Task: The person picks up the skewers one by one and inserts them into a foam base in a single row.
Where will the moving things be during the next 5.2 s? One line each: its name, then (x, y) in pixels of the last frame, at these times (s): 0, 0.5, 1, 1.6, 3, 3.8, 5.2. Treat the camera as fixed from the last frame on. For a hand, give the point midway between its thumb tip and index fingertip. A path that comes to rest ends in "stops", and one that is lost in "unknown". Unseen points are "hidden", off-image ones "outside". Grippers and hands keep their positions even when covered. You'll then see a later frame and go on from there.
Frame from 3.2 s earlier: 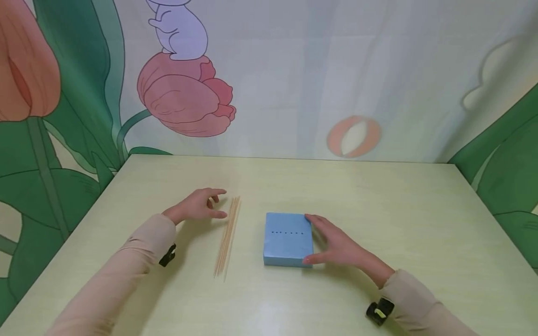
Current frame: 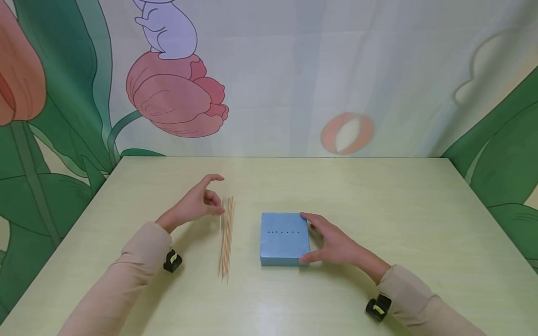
thin wooden skewer: (221, 229) (225, 210) (239, 197) (250, 193) (300, 194) (303, 200) (302, 208)
left hand: (228, 192) (233, 181) (244, 182) (254, 184) (299, 189) (303, 191) (274, 203)

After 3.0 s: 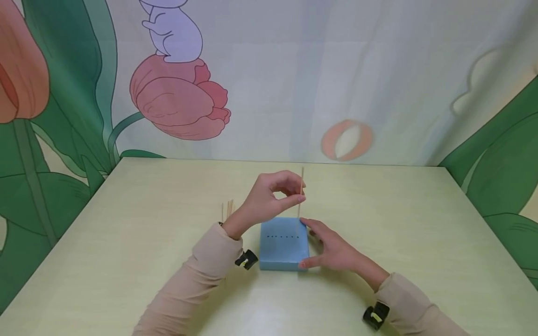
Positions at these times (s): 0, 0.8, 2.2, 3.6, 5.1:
thin wooden skewer: (301, 198) (303, 204) (302, 212) stops
left hand: (301, 193) (304, 196) (275, 207) (226, 205) (228, 212)

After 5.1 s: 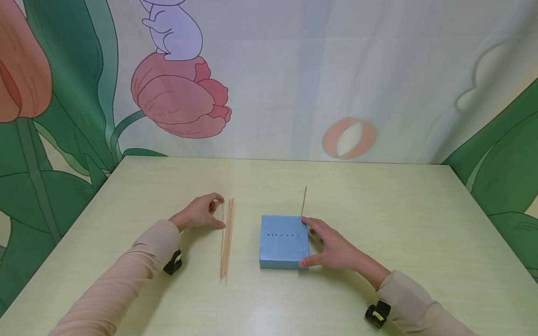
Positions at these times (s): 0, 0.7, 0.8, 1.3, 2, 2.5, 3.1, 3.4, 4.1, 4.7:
thin wooden skewer: (222, 239) (222, 239) (222, 239) (222, 239) (222, 239) (222, 239) (219, 241) (219, 239) (217, 232) (215, 214)
left hand: (229, 210) (227, 210) (227, 210) (228, 210) (228, 214) (229, 214) (228, 213) (225, 207) (222, 201) (223, 201)

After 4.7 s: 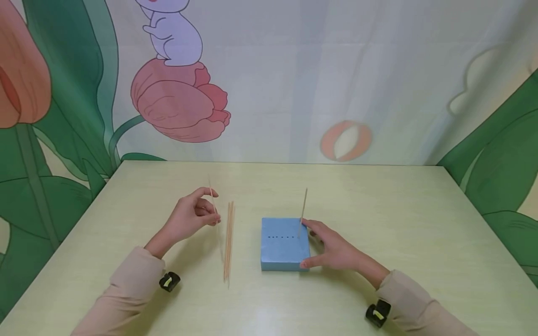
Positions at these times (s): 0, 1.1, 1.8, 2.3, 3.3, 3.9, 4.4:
thin wooden skewer: (216, 217) (249, 198) (278, 193) (292, 195) (297, 205) (296, 210) (296, 210)
left hand: (224, 204) (256, 200) (283, 194) (295, 197) (299, 205) (297, 212) (286, 211)

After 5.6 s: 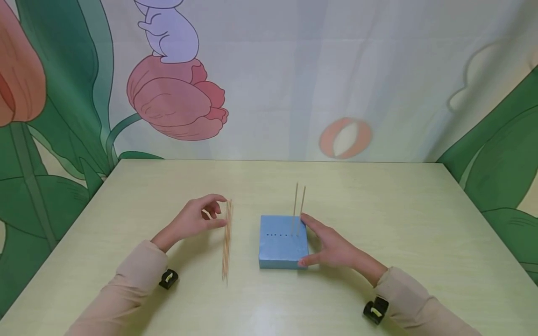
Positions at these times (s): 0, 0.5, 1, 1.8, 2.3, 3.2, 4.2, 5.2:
thin wooden skewer: (224, 240) (224, 240) (224, 240) (224, 240) (224, 241) (220, 233) (223, 213) (251, 196)
left hand: (230, 209) (226, 209) (230, 210) (232, 213) (230, 213) (224, 204) (228, 193) (256, 195)

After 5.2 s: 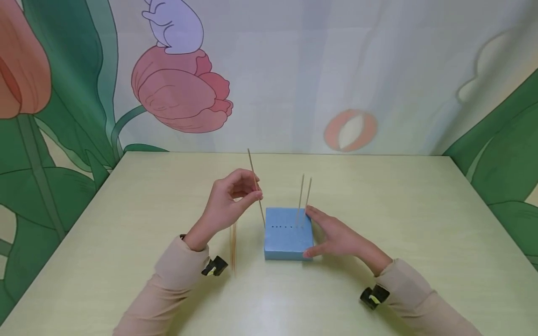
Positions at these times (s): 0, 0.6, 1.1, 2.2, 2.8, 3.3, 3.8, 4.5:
thin wooden skewer: (257, 189) (283, 190) (291, 193) (294, 199) stops
left hand: (262, 188) (286, 190) (294, 191) (295, 199) (280, 201) (247, 207) (235, 203) (233, 203)

